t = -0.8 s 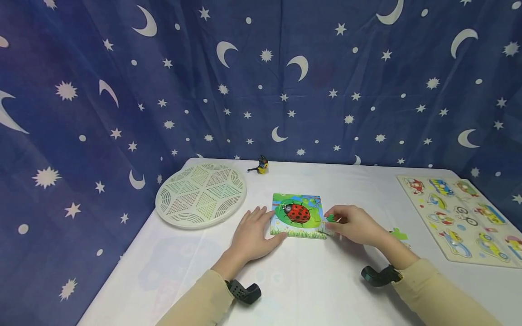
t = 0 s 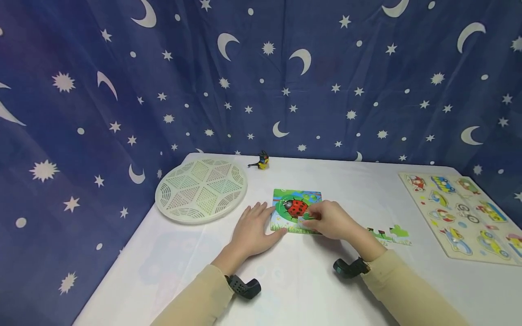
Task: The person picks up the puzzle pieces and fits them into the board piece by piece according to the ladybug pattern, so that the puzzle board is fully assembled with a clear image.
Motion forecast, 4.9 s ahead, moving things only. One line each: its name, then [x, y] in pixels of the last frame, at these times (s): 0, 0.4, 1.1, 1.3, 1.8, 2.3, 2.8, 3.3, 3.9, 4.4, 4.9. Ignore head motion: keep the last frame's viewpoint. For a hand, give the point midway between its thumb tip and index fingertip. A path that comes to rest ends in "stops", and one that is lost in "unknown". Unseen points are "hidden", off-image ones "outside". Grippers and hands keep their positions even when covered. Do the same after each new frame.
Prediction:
green and blue jigsaw piece: [303, 220] [292, 219] [282, 216] stops
green jigsaw piece with black marks: [378, 235] [378, 235] [378, 235] [378, 235] [378, 235] [378, 235] [377, 234] [377, 234] [376, 234] [363, 225] [338, 220]
right hand: [308, 224] [297, 223] [282, 218] [281, 216] [282, 219] [308, 218] [340, 226] [366, 236] [373, 236] [355, 227] [332, 221]

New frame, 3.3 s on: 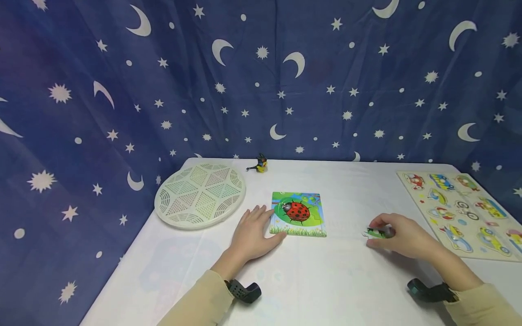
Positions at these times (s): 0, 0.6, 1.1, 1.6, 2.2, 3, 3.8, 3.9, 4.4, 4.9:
green jigsaw piece with black marks: [376, 234] [375, 234] [362, 225] [337, 221] [319, 221] [296, 222] stops
right hand: [366, 236] [373, 236] [354, 227] [331, 222] [313, 222] [299, 221] [299, 222] [303, 222] [326, 222] [359, 224]

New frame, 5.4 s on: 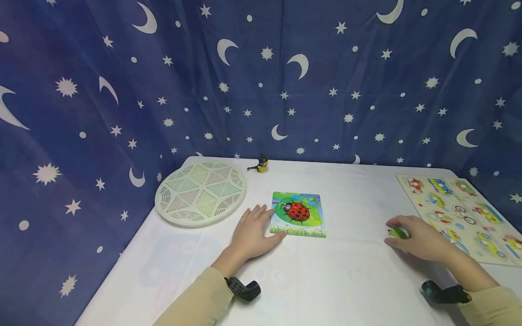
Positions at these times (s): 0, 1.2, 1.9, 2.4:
light green jigsaw piece: [397, 234] [369, 234] [329, 222] [314, 220]
right hand: [383, 233] [361, 235] [326, 219] [315, 221]

